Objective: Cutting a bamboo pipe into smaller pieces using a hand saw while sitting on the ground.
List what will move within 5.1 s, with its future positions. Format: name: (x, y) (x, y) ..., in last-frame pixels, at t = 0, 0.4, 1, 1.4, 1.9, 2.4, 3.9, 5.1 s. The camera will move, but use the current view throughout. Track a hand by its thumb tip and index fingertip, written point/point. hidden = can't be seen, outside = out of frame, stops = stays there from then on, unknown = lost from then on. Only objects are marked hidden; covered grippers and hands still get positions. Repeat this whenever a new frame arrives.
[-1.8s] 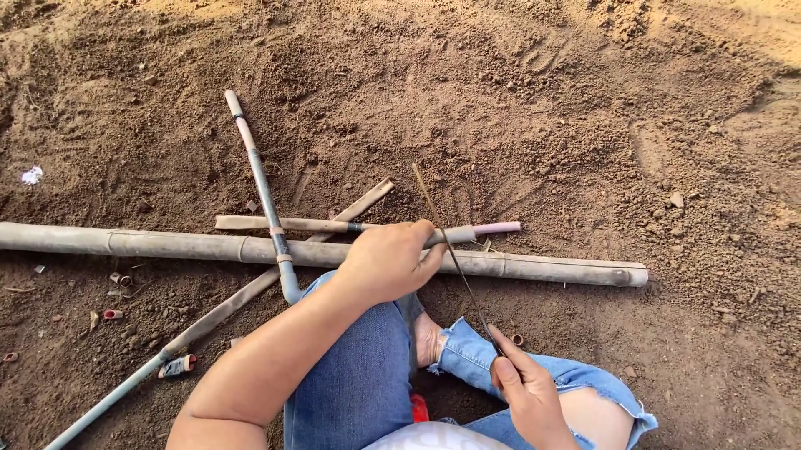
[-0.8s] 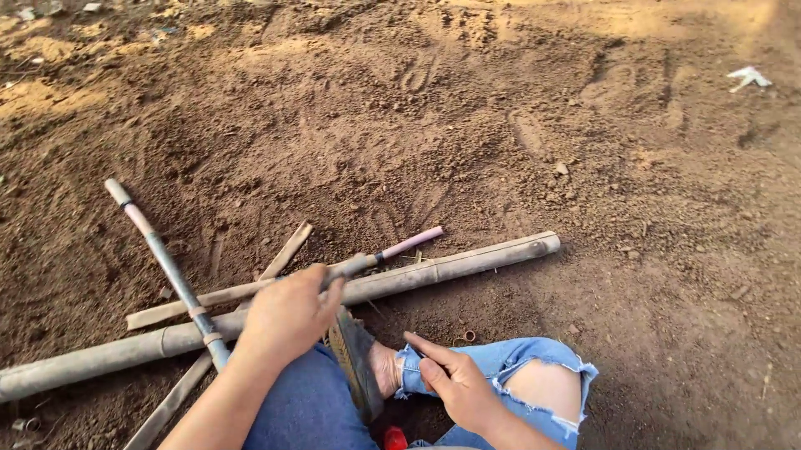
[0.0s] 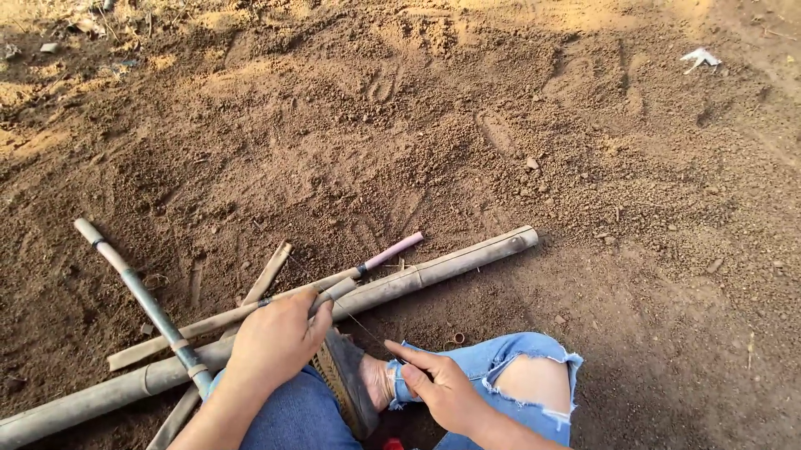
hacksaw blade with black handle: (348, 315) (343, 319) (335, 315) (363, 290) (370, 291) (347, 322) (356, 317) (356, 316)
short gray pipe piece: (314, 301) (313, 308) (301, 295) (313, 298) (299, 287) (303, 304) (318, 310) (312, 303)
left hand: (325, 307)/(310, 306) (323, 315)/(310, 320) (314, 304)/(301, 307) (322, 302)/(307, 307) (310, 294)/(298, 303) (313, 311)/(296, 314) (328, 315)/(315, 315) (321, 308)/(307, 313)
right hand: (403, 370)/(385, 349) (399, 376)/(381, 355) (411, 369)/(392, 348) (428, 354)/(413, 333) (427, 350)/(414, 328) (406, 379)/(388, 356) (412, 374)/(396, 349) (411, 369)/(394, 344)

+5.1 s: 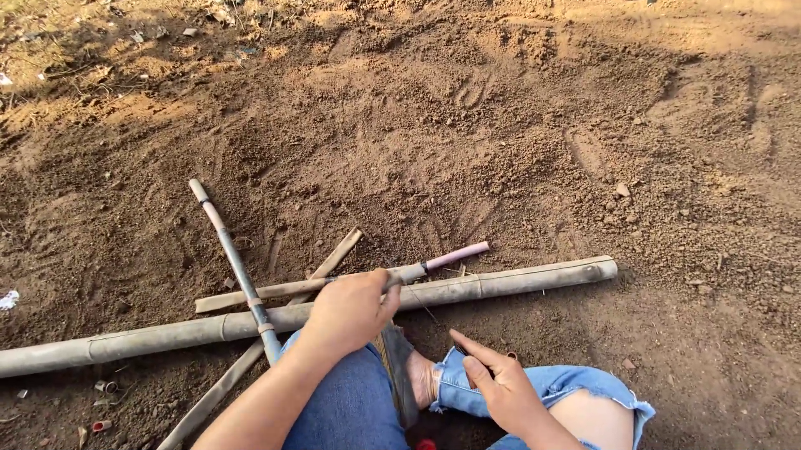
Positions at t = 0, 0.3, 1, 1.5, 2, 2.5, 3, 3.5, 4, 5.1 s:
hacksaw blade with black handle: (419, 302) (416, 307) (421, 289) (435, 273) (446, 263) (438, 276) (458, 292) (479, 280) (514, 263) (433, 313)
short gray pipe piece: (382, 281) (367, 275) (382, 278) (392, 275) (384, 258) (375, 261) (294, 259) (40, 296) (276, 242) (387, 282)
left hand: (390, 287)/(376, 289) (378, 277)/(365, 284) (393, 282)/(375, 288) (403, 282)/(386, 282) (393, 268)/(382, 272) (388, 268)/(373, 275) (303, 257)/(304, 259) outside/(33, 274) (251, 220)/(289, 223) (401, 291)/(384, 293)
right hand: (467, 365)/(452, 337) (470, 371)/(455, 345) (475, 363)/(462, 336) (489, 348)/(477, 324) (498, 336)/(485, 313) (493, 352)/(482, 327) (506, 378)/(493, 350) (515, 337)/(504, 339) (542, 349)/(523, 333) (485, 389)/(471, 360)

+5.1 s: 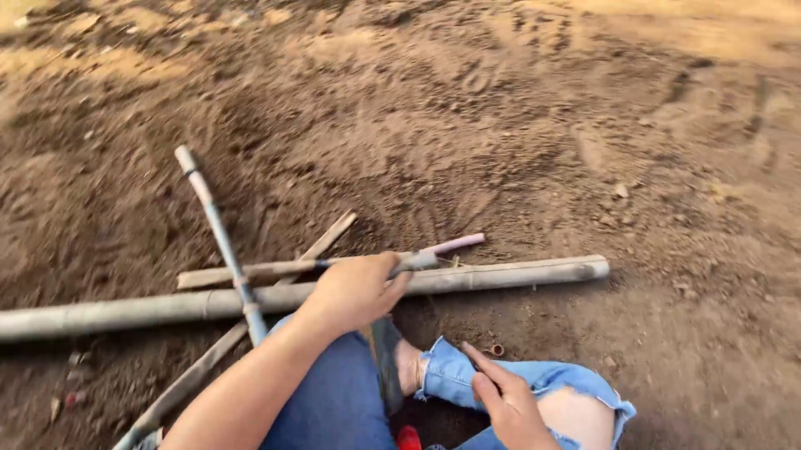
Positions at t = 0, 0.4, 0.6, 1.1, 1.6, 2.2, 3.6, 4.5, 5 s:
hacksaw blade with black handle: (432, 300) (437, 300) (420, 299) (426, 301) (428, 302) (432, 274) (429, 285) (426, 284) (448, 276)
short gray pipe piece: (390, 265) (414, 279) (376, 255) (387, 262) (380, 256) (419, 280) (393, 259) (400, 265) (429, 278)
left hand: (405, 276)/(387, 276) (425, 293)/(408, 286) (387, 266)/(373, 259) (399, 272)/(382, 274) (391, 265)/(377, 262) (427, 292)/(411, 284) (408, 258)/(398, 255) (410, 267)/(394, 276) (441, 288)/(426, 281)
right hand: (480, 381)/(466, 351) (477, 374)/(465, 343) (474, 381)/(461, 351) (476, 379)/(463, 350) (479, 380)/(466, 349) (477, 360)/(464, 332) (479, 377)/(461, 356) (477, 374)/(456, 360) (489, 366)/(465, 353)

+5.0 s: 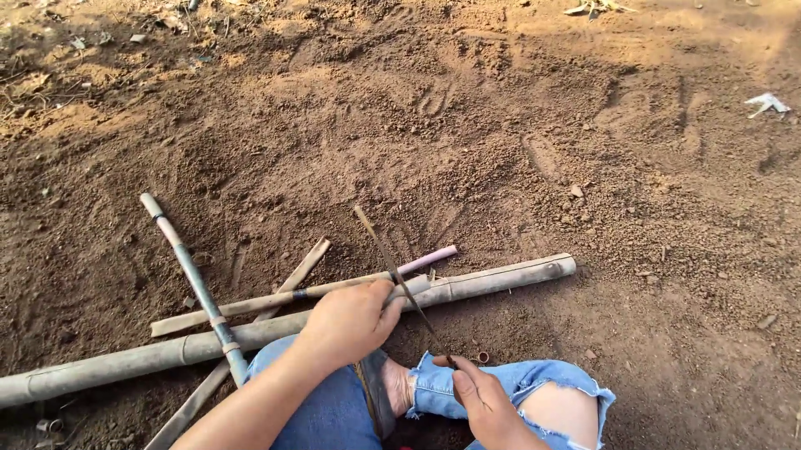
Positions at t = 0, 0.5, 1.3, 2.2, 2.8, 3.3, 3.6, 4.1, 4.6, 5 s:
hacksaw blade with black handle: (407, 291) (392, 298) (397, 296) (418, 291) (419, 314) (424, 323) (420, 307) (418, 306) (416, 317) (406, 312)
short gray pipe piece: (386, 295) (363, 288) (368, 293) (360, 273) (352, 271) (345, 271) (370, 287) (378, 296) (362, 287) (348, 281)
left hand: (398, 303)/(384, 298) (374, 292)/(361, 298) (381, 303)/(367, 306) (367, 270)/(379, 276) (357, 276)/(357, 277) (350, 277)/(351, 277) (381, 293)/(375, 290) (392, 306)/(380, 302) (377, 292)/(364, 299) (364, 288)/(352, 292)
right hand: (455, 372)/(433, 364) (449, 387)/(431, 376) (452, 369)/(430, 367) (462, 381)/(455, 363) (472, 397)/(463, 363) (481, 409)/(471, 372) (473, 388)/(461, 355) (472, 383)/(461, 351) (467, 393)/(454, 362) (464, 386)/(451, 357)

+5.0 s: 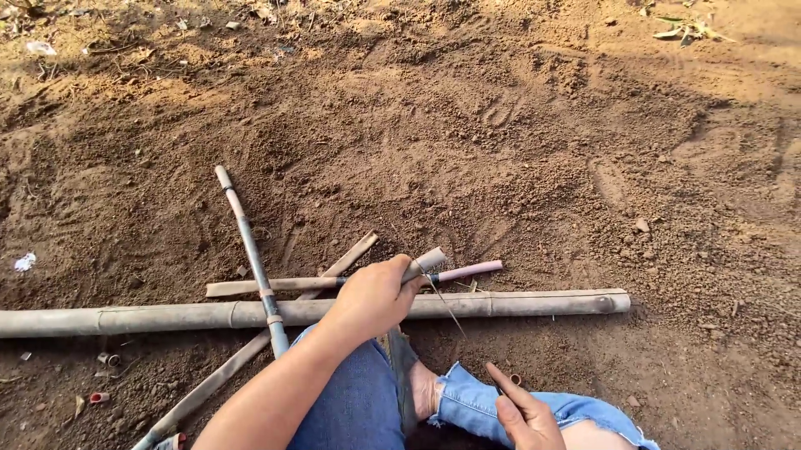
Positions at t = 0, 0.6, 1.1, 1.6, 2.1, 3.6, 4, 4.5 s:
hacksaw blade with black handle: (451, 312) (455, 309) (455, 310) (452, 310) (439, 311) (455, 308) (453, 326) (401, 367)
short gray pipe piece: (403, 271) (433, 299) (432, 297) (428, 297) (405, 287) (384, 275) (378, 269) (334, 262)
left hand: (418, 281)/(404, 283) (446, 310)/(427, 306) (443, 310)/(428, 305) (440, 310)/(424, 307) (415, 297)/(400, 296) (397, 281)/(387, 278) (390, 276)/(381, 272) (329, 219)/(341, 240)
right hand: (500, 400)/(490, 368) (490, 390)/(484, 356) (491, 385)/(482, 350) (493, 385)/(483, 352) (488, 396)/(478, 362) (502, 408)/(488, 377) (514, 425)/(504, 392) outside

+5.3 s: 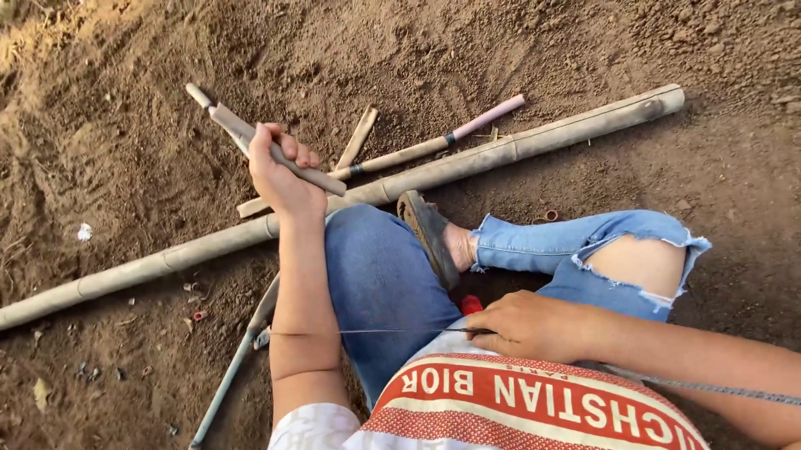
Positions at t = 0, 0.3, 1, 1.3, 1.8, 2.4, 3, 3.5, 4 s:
hacksaw blade with black handle: (388, 330) (378, 321) (371, 342) (374, 354) (465, 154) (479, 193) (480, 200) (475, 204) (473, 175)
short gray pipe piece: (278, 150) (287, 151) (298, 153) (299, 156) (328, 154) (372, 155) (369, 163) (374, 169) (385, 169)
left hand: (256, 126)/(271, 132) (263, 127)/(279, 130) (272, 129)/(295, 131) (261, 136)/(297, 133) (305, 128)/(331, 121) (377, 159)/(388, 162) (385, 170)/(380, 175) (390, 170)/(377, 179) (406, 170)/(387, 184)
right hand: (477, 339)/(471, 337) (466, 335)/(466, 338) (457, 343)/(452, 335) (464, 356)/(461, 347) (526, 261)/(497, 262) (543, 281)/(530, 245) (548, 280)/(535, 247) (539, 279)/(525, 247) (530, 266)/(513, 231)

